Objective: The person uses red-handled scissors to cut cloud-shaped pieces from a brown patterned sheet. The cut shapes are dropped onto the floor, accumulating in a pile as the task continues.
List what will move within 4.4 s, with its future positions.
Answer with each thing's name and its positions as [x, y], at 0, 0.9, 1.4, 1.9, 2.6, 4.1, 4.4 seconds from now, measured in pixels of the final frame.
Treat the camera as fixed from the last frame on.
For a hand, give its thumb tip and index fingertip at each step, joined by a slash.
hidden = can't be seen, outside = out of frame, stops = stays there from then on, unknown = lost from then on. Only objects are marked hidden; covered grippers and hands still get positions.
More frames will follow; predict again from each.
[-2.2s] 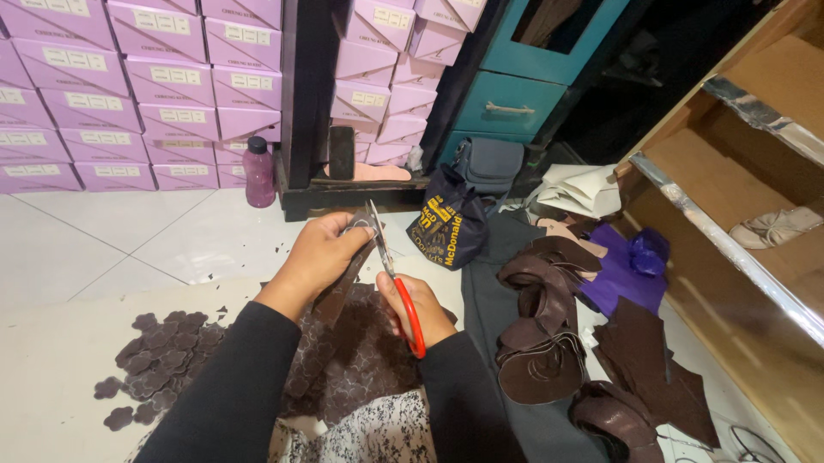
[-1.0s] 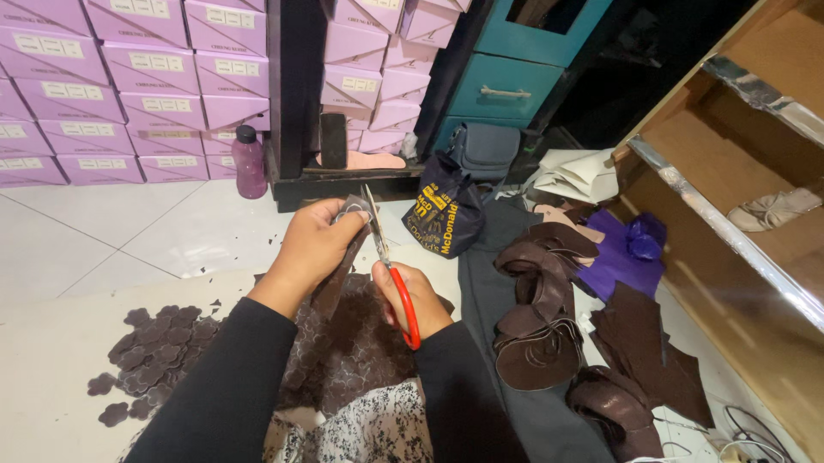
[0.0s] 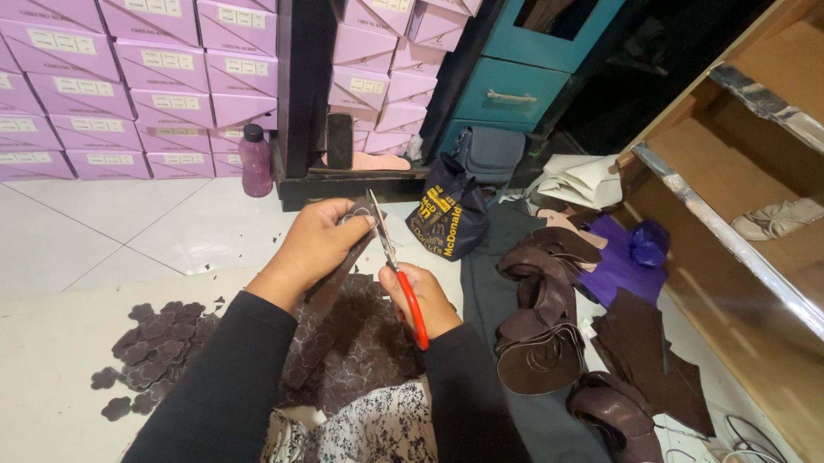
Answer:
brown strip with flower outlines: [342, 260] [371, 226] [345, 215] [330, 215] [329, 198] [331, 212] [335, 211]
left hand: [370, 220]/[378, 221] [363, 230]/[348, 241] [365, 209]/[380, 208] [375, 214]/[375, 215] [371, 206]/[373, 214] [373, 212]/[375, 216] [378, 214]/[379, 229]
right hand: [383, 271]/[387, 293] [379, 265]/[388, 293] [391, 254]/[390, 286] [377, 256]/[378, 289] [385, 255]/[369, 280] stops

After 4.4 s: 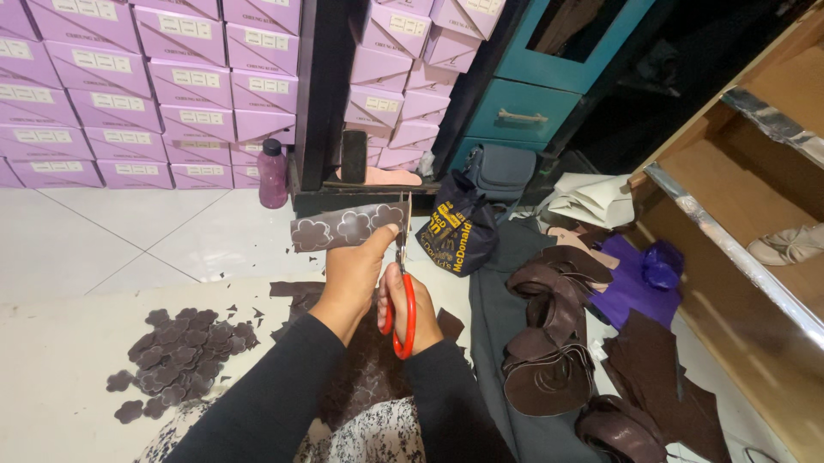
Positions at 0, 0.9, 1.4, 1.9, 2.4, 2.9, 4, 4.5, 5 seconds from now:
brown strip with flower outlines: [348, 225] [333, 221] [336, 220] [333, 217] [336, 219] [331, 220] [333, 212] stops
left hand: [389, 229]/[389, 243] [377, 224]/[377, 223] [381, 223]/[381, 225] [378, 221]/[376, 222] stops

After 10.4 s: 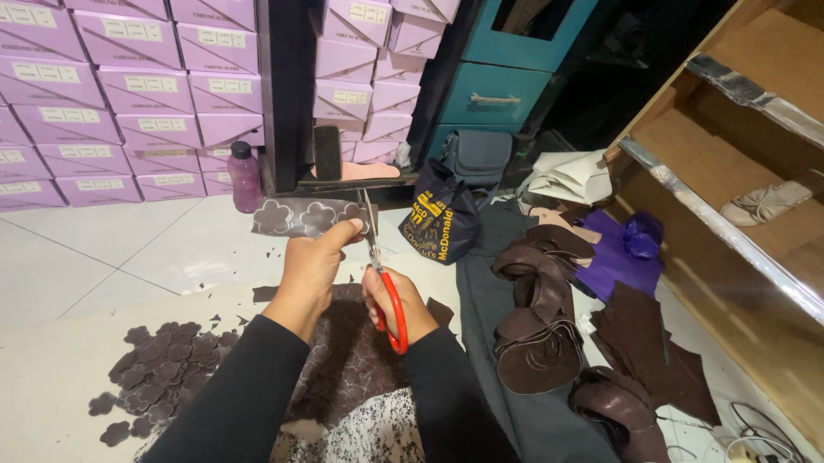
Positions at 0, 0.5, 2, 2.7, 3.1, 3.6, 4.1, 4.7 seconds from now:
brown strip with flower outlines: [313, 217] [322, 230] [331, 237] [324, 242] [320, 236] [310, 233] [309, 232] [304, 228]
right hand: [370, 270]/[369, 297] [367, 262]/[367, 292] [366, 258]/[356, 288] [363, 262]/[354, 291] [363, 262]/[358, 294] [364, 266]/[367, 297] stops

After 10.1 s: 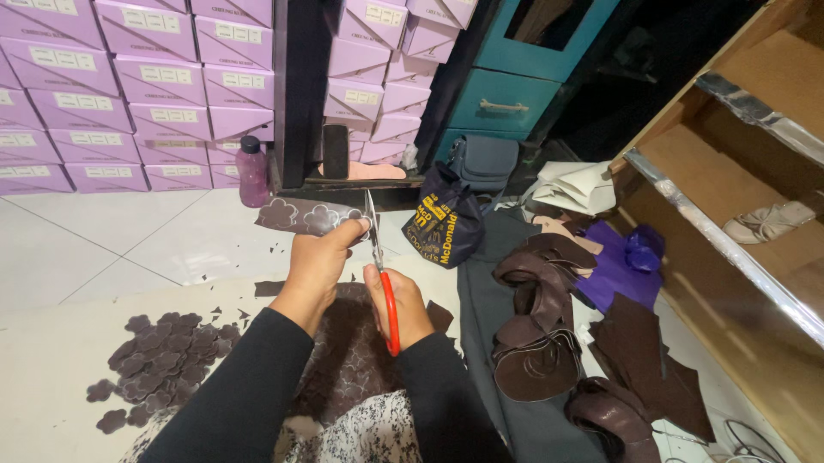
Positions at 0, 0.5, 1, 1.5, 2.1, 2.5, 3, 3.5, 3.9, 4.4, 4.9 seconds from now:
brown strip with flower outlines: [314, 217] [308, 209] [309, 206] [328, 189] [328, 186] [332, 194] [335, 188] [341, 196] [344, 195] [343, 200] [332, 203]
left hand: [361, 224]/[359, 226] [355, 226]/[352, 222] [355, 227]/[350, 219] [358, 220]/[355, 215] [357, 223]/[356, 216] [355, 231]/[354, 216] [355, 227]/[355, 207] [354, 231]/[349, 209] [356, 233]/[353, 213] [359, 230]/[360, 215] [363, 227]/[362, 219]

